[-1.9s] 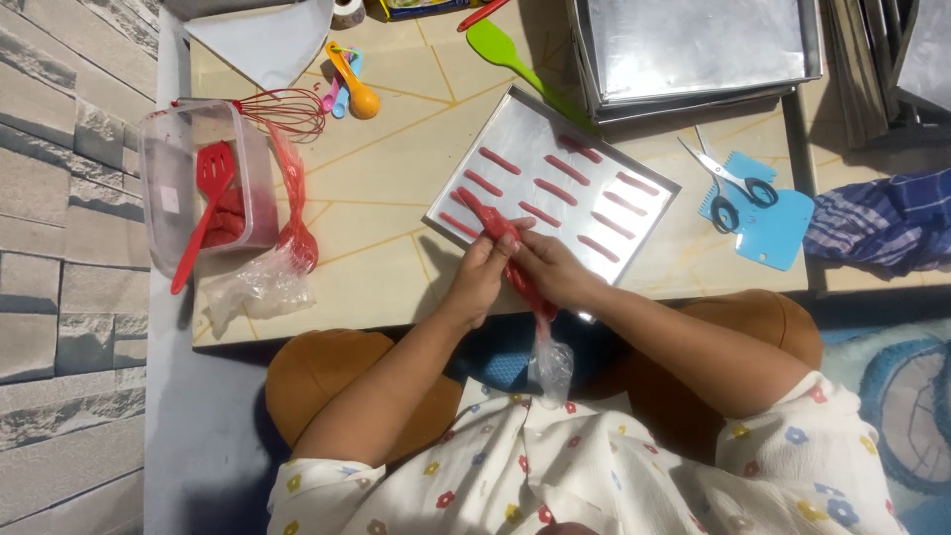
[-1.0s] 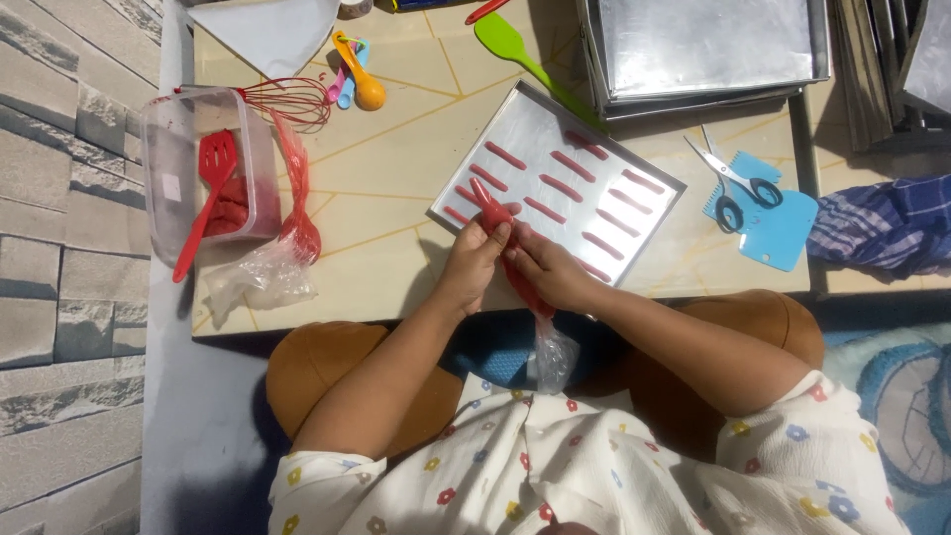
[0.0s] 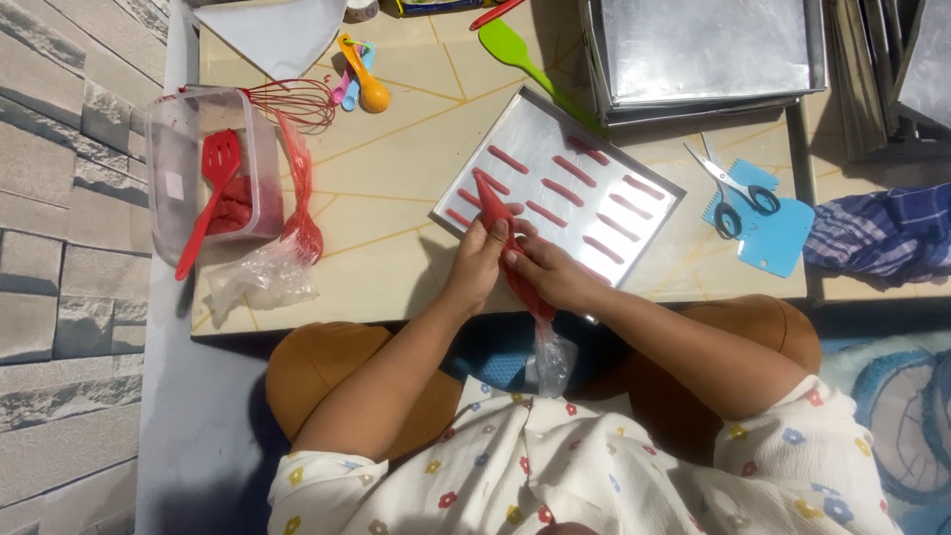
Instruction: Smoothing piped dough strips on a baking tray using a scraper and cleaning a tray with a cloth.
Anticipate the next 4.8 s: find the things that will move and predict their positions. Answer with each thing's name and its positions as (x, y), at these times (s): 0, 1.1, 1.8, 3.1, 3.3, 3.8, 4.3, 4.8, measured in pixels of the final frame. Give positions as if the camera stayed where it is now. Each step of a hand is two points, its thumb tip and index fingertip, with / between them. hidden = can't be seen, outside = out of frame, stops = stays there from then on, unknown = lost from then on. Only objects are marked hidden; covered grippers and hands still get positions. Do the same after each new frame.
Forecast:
piping bag of red dough: (522, 279) (517, 260) (518, 265) (573, 246) (571, 239) (555, 214) stops
left hand: (500, 221)/(518, 210) (539, 255)/(524, 212) (538, 261)/(521, 218) (591, 236)/(587, 239) (576, 220)/(578, 240) (554, 195)/(563, 230) (558, 198)/(562, 228) (565, 203)/(567, 232)
right hand: (505, 251)/(497, 265) (576, 189)/(566, 193) (645, 181)/(630, 171) (558, 168)/(549, 161) (520, 167)/(538, 175) (510, 154)/(527, 158) (511, 165)/(527, 172) (518, 172)/(532, 181)

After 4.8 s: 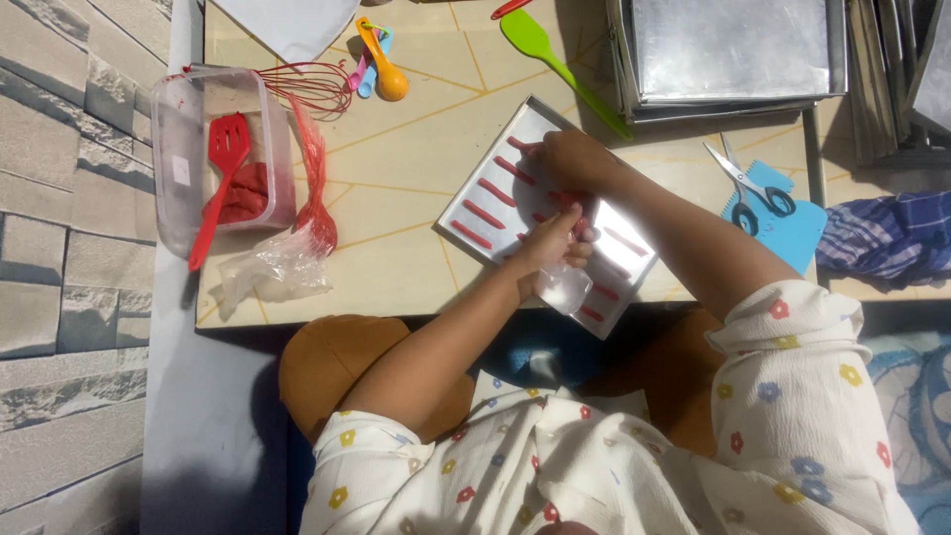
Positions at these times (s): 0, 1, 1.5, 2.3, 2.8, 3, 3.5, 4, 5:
piping bag of red dough: (574, 214) (584, 225) (594, 225) (582, 188) (581, 187) (583, 189) (588, 197) (596, 203) (609, 239)
left hand: (580, 199)/(581, 228) (594, 210)/(594, 241) (602, 216)/(601, 242) (578, 202)/(576, 208) (580, 205)/(578, 202) (587, 208)/(584, 204) (601, 217)/(591, 219) (607, 222)/(599, 224) (635, 254)/(629, 252)
right hand: (535, 166)/(547, 175) (550, 164)/(567, 175) (561, 163)/(574, 172) (543, 129)/(555, 136) (537, 127)/(551, 138) (544, 128)/(554, 138) (553, 133)/(569, 144) (563, 143)/(576, 154) (574, 173)/(574, 187)

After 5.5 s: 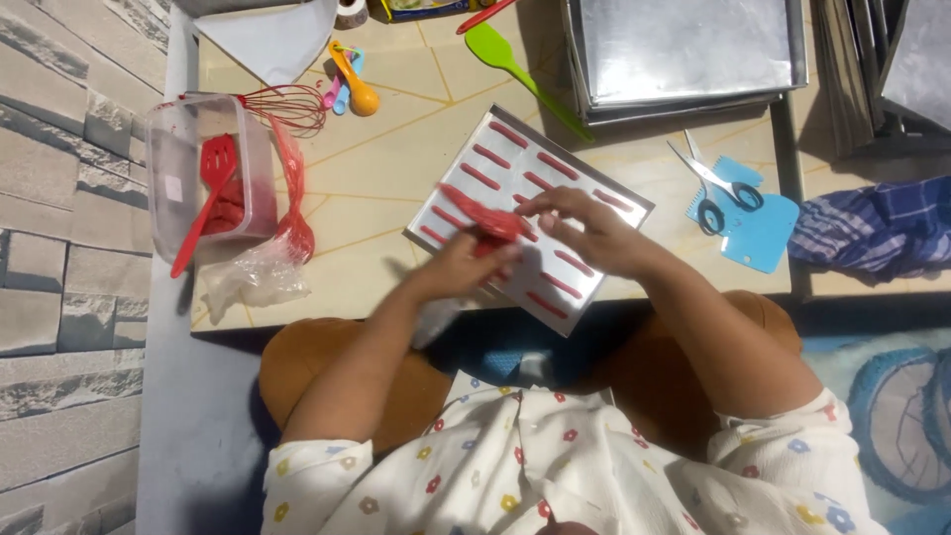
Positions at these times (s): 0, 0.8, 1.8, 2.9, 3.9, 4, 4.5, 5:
piping bag of red dough: (484, 241) (336, 181) (345, 181) (345, 189) stops
metal baking tray with red dough strips: (529, 220) (529, 220) (529, 220) (523, 214) (511, 214) (511, 214) (511, 214) (500, 207)
large blue rounded dough scraper: (761, 230) (761, 230) (761, 230) (761, 230) (769, 214) (783, 204) (679, 101) (573, 160)
left hand: (520, 247)/(519, 252) (356, 167)/(341, 156) (354, 160)/(350, 146) (421, 195)/(428, 179) (411, 191)/(417, 179) (412, 190)/(417, 178) (411, 204)/(416, 167) (414, 241)/(411, 174)
right hand: (537, 214)/(519, 211) (603, 164)/(591, 159) (675, 120)/(667, 112) (671, 160)/(661, 146) (777, 200)/(791, 174) (794, 189)/(805, 160) (711, 109)/(718, 95) (609, 147)/(608, 127)

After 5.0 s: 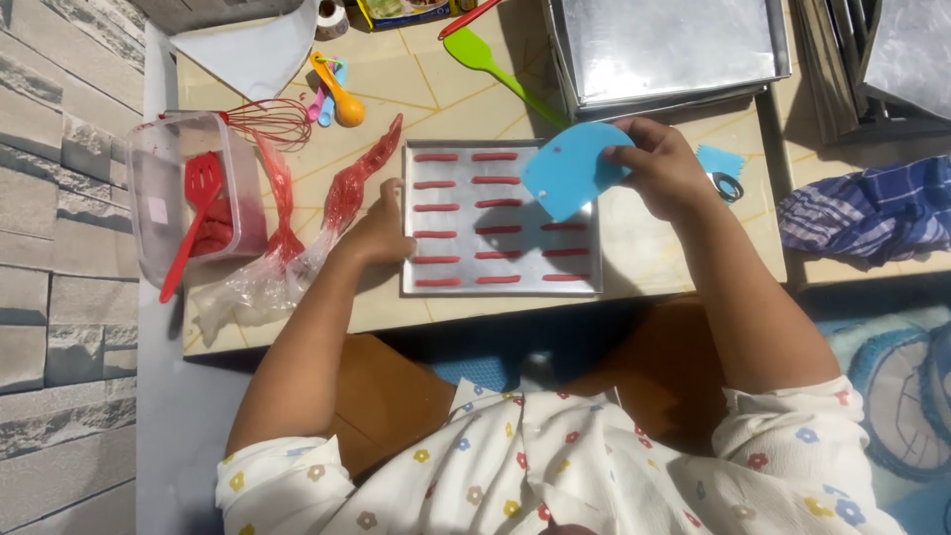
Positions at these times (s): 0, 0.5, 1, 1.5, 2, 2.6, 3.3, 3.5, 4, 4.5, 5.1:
metal baking tray with red dough strips: (501, 217) (499, 217) (486, 235) (485, 216) (500, 212) (497, 213) (499, 213) (500, 214) (504, 215) (483, 204) (481, 202)
large blue rounded dough scraper: (575, 168) (542, 159) (557, 167) (553, 164) (514, 180) (479, 171) (471, 158) (448, 160) (461, 159) (492, 191) (497, 176)
left hand: (415, 253)/(410, 186) (406, 191)/(402, 166) (401, 242)/(396, 159) (391, 238)/(388, 182) (389, 207)/(392, 198) (386, 210)/(392, 203) (393, 213)/(392, 205) (401, 208)/(405, 199) (404, 208)/(408, 197) (386, 205)/(387, 194) (388, 207)/(396, 181)
right hand: (608, 153)/(606, 133) (574, 183)/(565, 144) (581, 161)/(584, 155) (576, 166)/(581, 159) (534, 195)/(539, 196) (519, 185)/(523, 188) (520, 168)/(526, 180) (497, 173)/(504, 182) (507, 172)/(514, 179) (535, 200)/(546, 212) (539, 183)/(550, 197)

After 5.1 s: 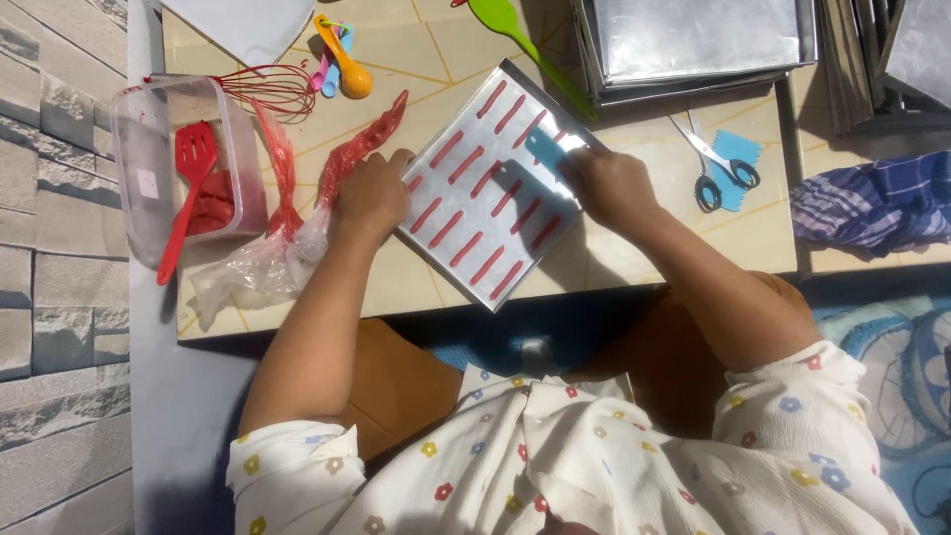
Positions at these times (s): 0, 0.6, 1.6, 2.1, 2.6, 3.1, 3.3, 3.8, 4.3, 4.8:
large blue rounded dough scraper: (550, 156) (548, 162) (542, 170) (547, 154) (501, 138) (492, 117) (488, 124) (477, 137) (456, 172) (437, 167)
right hand: (559, 165)/(569, 180) (558, 166)/(567, 181) (553, 177)/(562, 184) (563, 173)/(568, 168) (518, 153)/(522, 147) (511, 131)/(512, 129) (510, 142)/(511, 141) (492, 167)/(497, 162) (474, 192)/(478, 194) (454, 185)/(455, 192)

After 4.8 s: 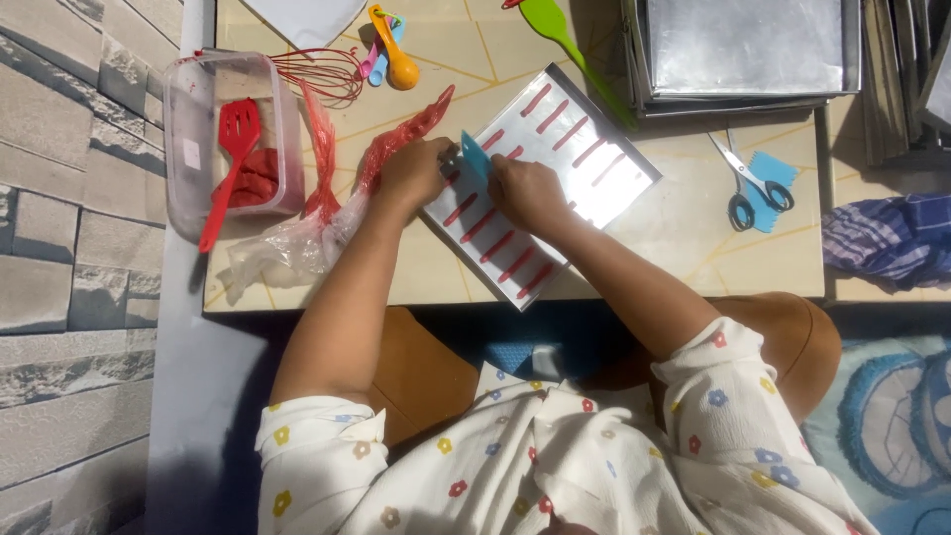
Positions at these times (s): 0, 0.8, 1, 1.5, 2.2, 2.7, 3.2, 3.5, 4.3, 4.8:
large blue rounded dough scraper: (477, 160) (531, 221) (527, 214) (544, 192) (542, 218) (533, 222) (530, 228) (529, 209) (489, 195) (467, 181)
right hand: (492, 180)/(493, 187) (546, 241)/(551, 244) (537, 232)/(543, 232) (559, 220)/(565, 214) (558, 234)/(560, 239) (551, 242)/(551, 243) (542, 245)/(543, 247) (541, 227)/(545, 231) (508, 216)/(511, 218) (489, 197)/(490, 201)

